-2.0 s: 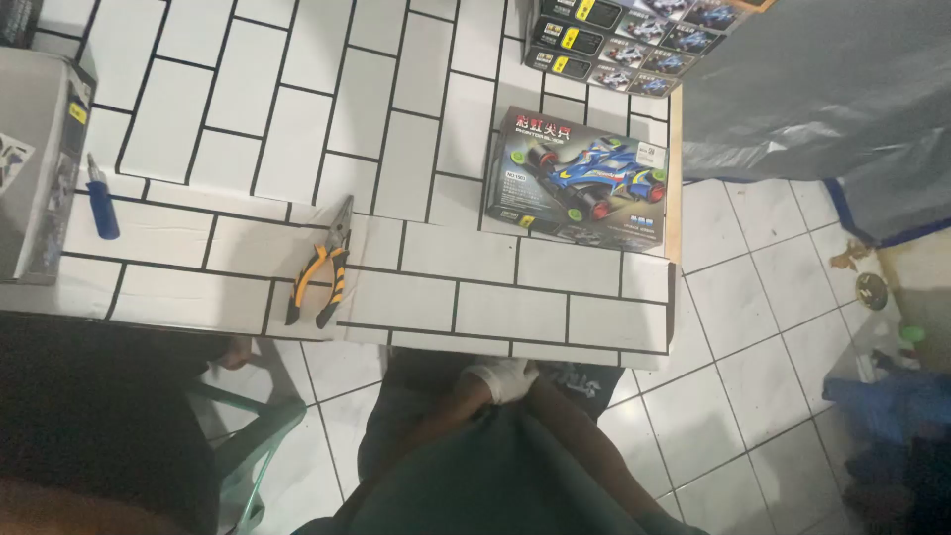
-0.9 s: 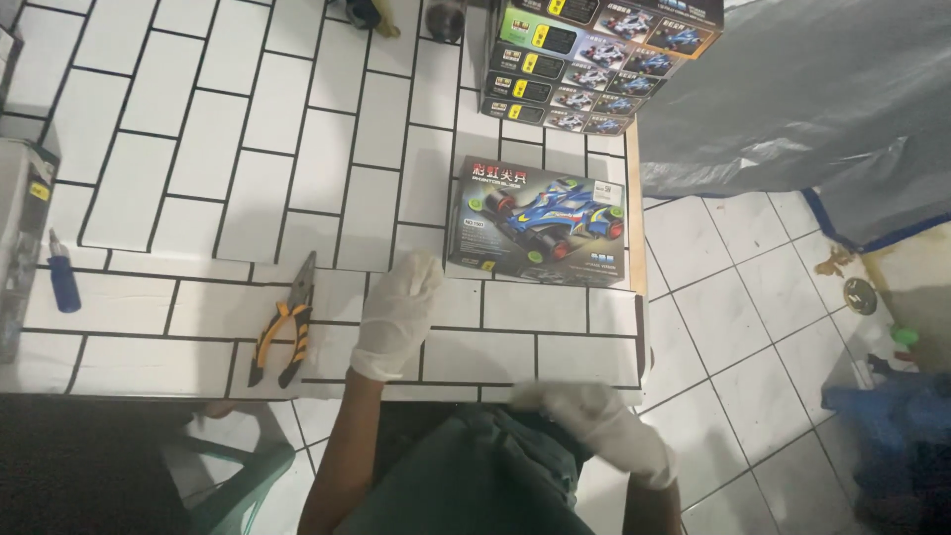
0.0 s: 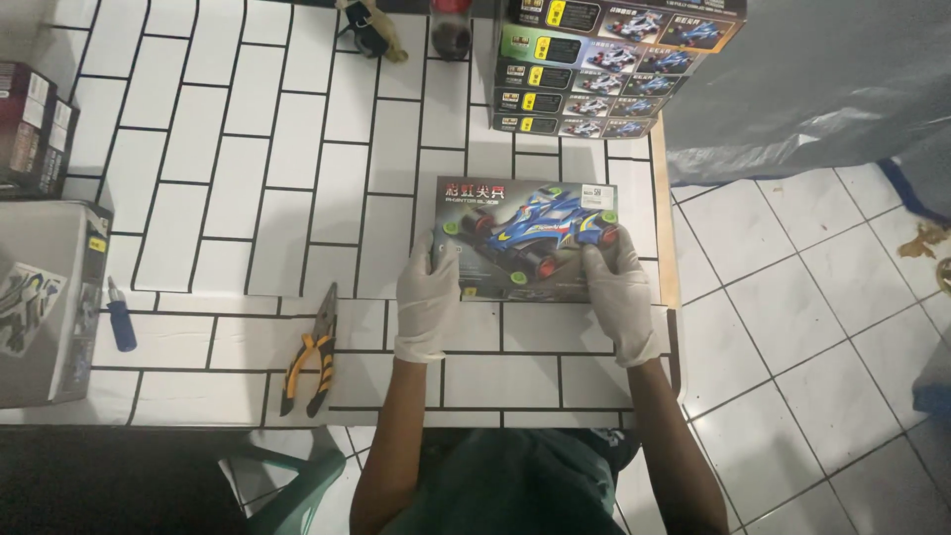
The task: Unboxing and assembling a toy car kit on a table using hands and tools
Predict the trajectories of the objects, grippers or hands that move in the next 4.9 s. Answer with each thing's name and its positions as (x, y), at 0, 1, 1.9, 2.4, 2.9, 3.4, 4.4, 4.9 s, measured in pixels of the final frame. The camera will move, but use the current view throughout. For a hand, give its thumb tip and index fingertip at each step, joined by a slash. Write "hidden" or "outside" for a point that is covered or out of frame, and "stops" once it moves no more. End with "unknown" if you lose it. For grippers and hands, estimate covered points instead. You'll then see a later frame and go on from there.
printed toy car box lid: (526, 238) (420, 335) (479, 342) hidden hidden hidden hidden hidden
grey cardboard box tray: hidden (526, 232) (589, 262) (525, 301) (507, 294) stops
colourful sticker sheet: hidden (478, 206) (522, 230) (474, 273) (459, 267) stops
blue car body shell: hidden (483, 237) (535, 272) (485, 307) (470, 300) (472, 299) (498, 301) (498, 301)
black toy car chassis: hidden (502, 240) (545, 276) (492, 311) (478, 305) (480, 303) (504, 304) (504, 304)
small red guide roller: hidden (541, 212) (600, 226) (538, 269) (525, 266) stops
small red guide roller: hidden (542, 265) (605, 296) (537, 322) (522, 308) (521, 304) (504, 289) (504, 289)
left hand: (455, 240)/(442, 233) (320, 381)/(305, 335) (393, 329)/(374, 302) (454, 340)/(426, 305) (464, 355)/(416, 291) (459, 348)/(418, 284) (491, 328)/(484, 301) (495, 328)/(486, 302)
right hand: (575, 243)/(590, 218) (578, 300)/(572, 302) (694, 279)/(684, 263) (618, 315)/(603, 290) (586, 315)/(595, 278) (569, 309)/(591, 262) (534, 278)/(546, 282) (540, 300)/(551, 310)

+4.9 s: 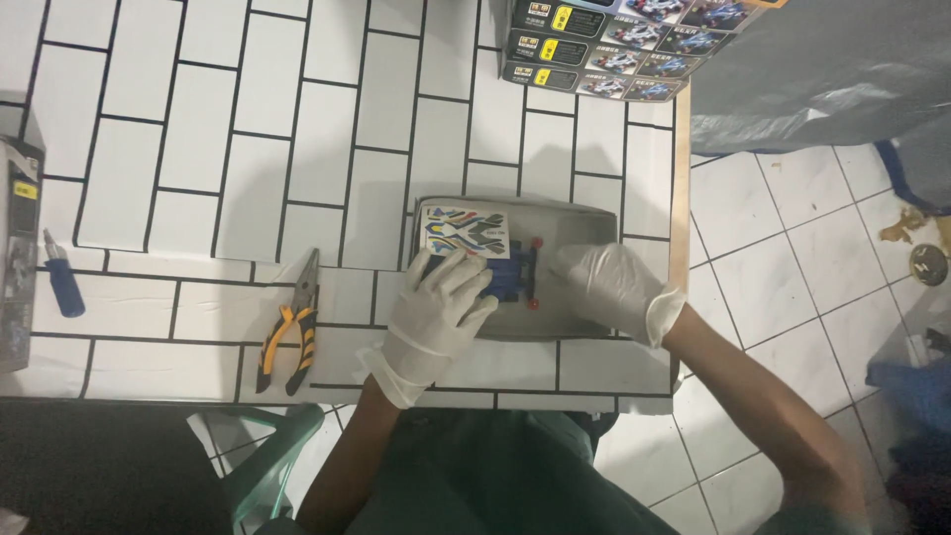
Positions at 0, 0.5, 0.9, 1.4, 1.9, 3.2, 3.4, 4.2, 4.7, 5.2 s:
colourful sticker sheet: (467, 232) (467, 232) (467, 232) (467, 232) (467, 232) (467, 232) (467, 232) (471, 236) (478, 230) (493, 231)
blue car body shell: (504, 275) (504, 275) (504, 275) (504, 275) (504, 275) (504, 275) (504, 275) (555, 283) (555, 271) (521, 246)
black toy car chassis: (510, 279) (510, 279) (510, 279) (510, 279) (510, 279) (510, 279) (510, 279) (562, 288) (557, 275) (521, 252)
left hand: (499, 304)/(491, 275) (498, 303)/(492, 276) (499, 304)/(492, 275) (498, 305)/(492, 277) (499, 307)/(495, 280) (497, 307)/(489, 281) (499, 309)/(490, 278) (491, 284)/(464, 248) (495, 290)/(476, 261) (516, 278)/(501, 275)
right hand: (551, 276)/(561, 287) (548, 317)/(557, 316) (534, 317)/(546, 308) (525, 275)/(550, 249) (548, 249)/(540, 238) (572, 275)/(563, 260) (511, 311)/(519, 236) (607, 299)/(591, 242) (580, 315)/(596, 243) (512, 307)/(568, 249)

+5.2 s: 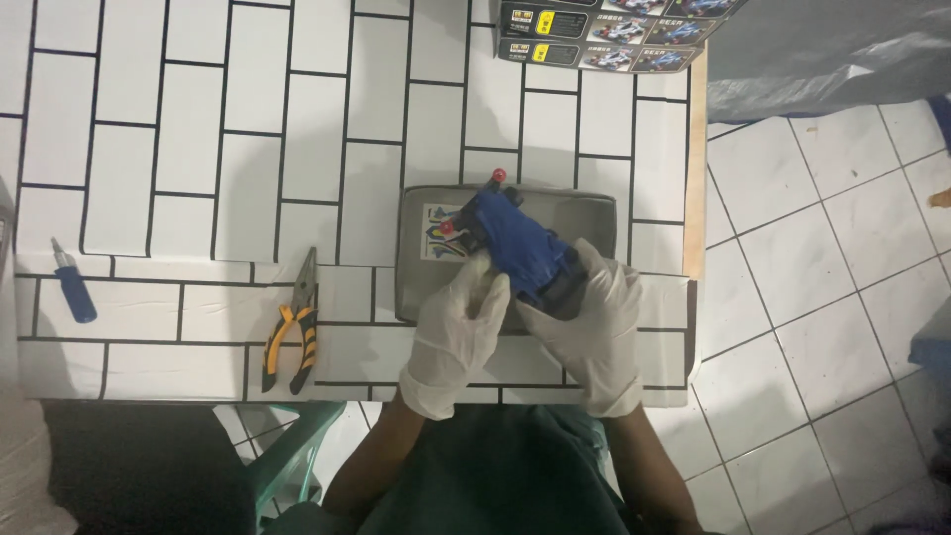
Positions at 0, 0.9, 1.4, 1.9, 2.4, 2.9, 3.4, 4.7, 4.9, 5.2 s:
blue car body shell: (516, 244) (479, 244) (524, 277) (519, 288) (523, 293) (467, 263) (447, 285) hidden hidden hidden
black toy car chassis: (517, 250) (476, 252) (522, 271) (524, 274) (537, 282) (545, 286) (556, 288) (493, 288) (483, 295) (479, 296)
left hand: (511, 278)/(497, 273) (509, 246)/(452, 230) (501, 261)/(499, 247) (499, 258)/(511, 244) (527, 323)/(519, 258) (487, 288)/(455, 228) (481, 281)/(463, 243) (480, 287)/(463, 258) (476, 288)/(464, 262) (474, 294)/(463, 270)
right hand: (509, 306)/(567, 245) (525, 315)/(521, 290) (582, 272)/(596, 241) (552, 258)/(547, 245) (559, 263)/(551, 255) (599, 264)/(586, 256) (613, 265)/(600, 262) (555, 268)/(545, 260) (542, 263)/(537, 270) (546, 275)/(546, 280)

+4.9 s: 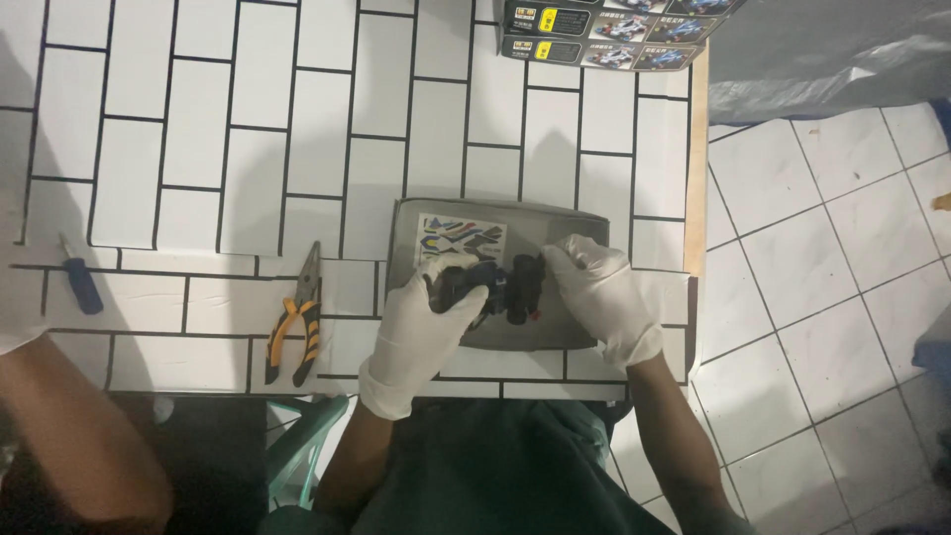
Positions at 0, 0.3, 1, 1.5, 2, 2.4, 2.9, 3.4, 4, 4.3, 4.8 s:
black toy car chassis: (487, 287) (483, 288) (463, 269) (469, 273) (468, 266) (469, 267) (478, 286) (483, 276) (489, 273) (476, 266) (486, 275)
left hand: (481, 279)/(469, 254) (479, 286)/(468, 261) (455, 268)/(435, 241) (458, 266)/(437, 235) (461, 264)/(437, 241) (458, 261)/(437, 240) (470, 276)/(450, 257) (463, 262)/(452, 253) (465, 264)/(459, 257) (436, 249)/(439, 244) (447, 269)/(453, 262)
right hand: (545, 257)/(540, 264) (550, 270)/(549, 275) (519, 296)/(535, 301) (515, 298)/(535, 303) (553, 313)/(561, 314) (521, 296)/(523, 284) (549, 269)/(546, 257) (489, 293)/(487, 277) (510, 295)/(503, 293) (510, 304)/(508, 298) (523, 280)/(526, 267)

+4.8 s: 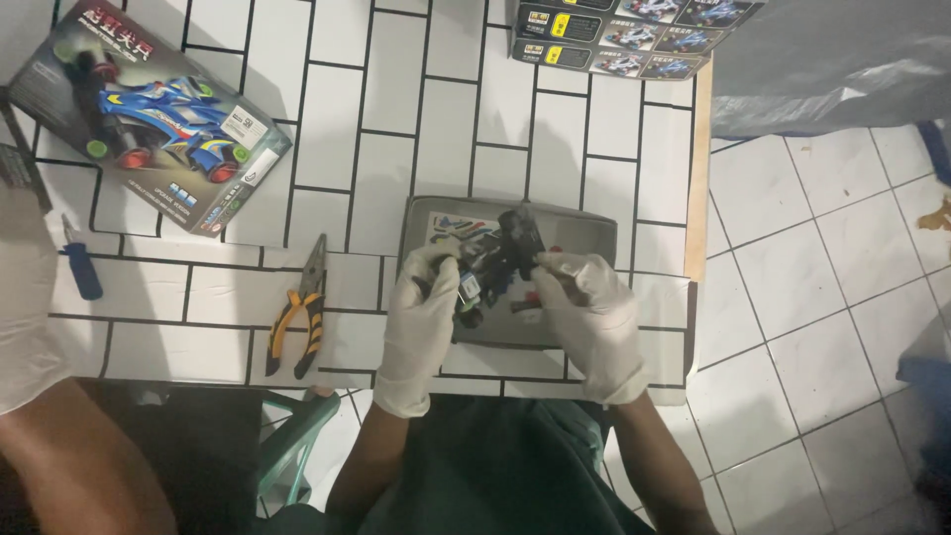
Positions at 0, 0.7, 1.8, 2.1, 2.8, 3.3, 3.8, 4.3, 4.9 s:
black toy car chassis: (495, 267) (498, 264) (493, 250) (495, 232) (476, 239) (469, 243) (462, 247) (504, 237) (490, 268)
metal axle with wheel: hidden hidden hidden hidden hidden hidden hidden (524, 283) (574, 284)
left hand: (456, 260)/(462, 254) (411, 306)/(454, 220) (487, 258)/(490, 253) (495, 240)/(498, 237) (448, 234)/(431, 204) (459, 269)/(442, 247) (447, 280)/(443, 265) (508, 273)/(492, 250) (469, 278)/(461, 261)
right hand: (531, 273)/(534, 261) (541, 259)/(533, 254) (499, 314)/(496, 303) (504, 296)/(494, 287) (528, 293)/(527, 275) (486, 278)/(494, 272) (514, 283)/(509, 280) (514, 275)/(521, 254) (566, 282)/(570, 260)

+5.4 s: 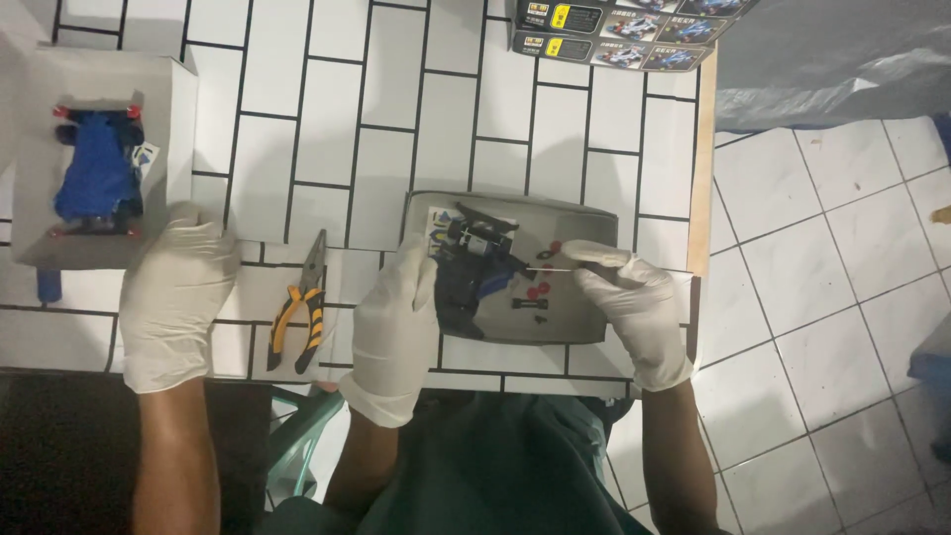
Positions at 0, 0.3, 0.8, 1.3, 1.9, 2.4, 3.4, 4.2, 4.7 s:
metal axle with wheel: (574, 269) (536, 282) (572, 286) (608, 290) hidden hidden hidden hidden hidden
left hand: (424, 278)/(429, 265) (544, 297)/(531, 286) (547, 281)/(540, 320) (567, 274)/(550, 297) (579, 268)/(574, 268) (584, 276)/(567, 272) (557, 272)/(568, 247) (596, 267)/(587, 258) (581, 277)/(571, 262)
right hand: (567, 267)/(574, 246) (551, 280)/(548, 268) (546, 290)/(551, 273) (591, 294)/(603, 270) (558, 272)/(573, 259) (578, 284)/(584, 289) (535, 289)/(549, 268) (565, 279)/(559, 273) (569, 286)/(549, 275)

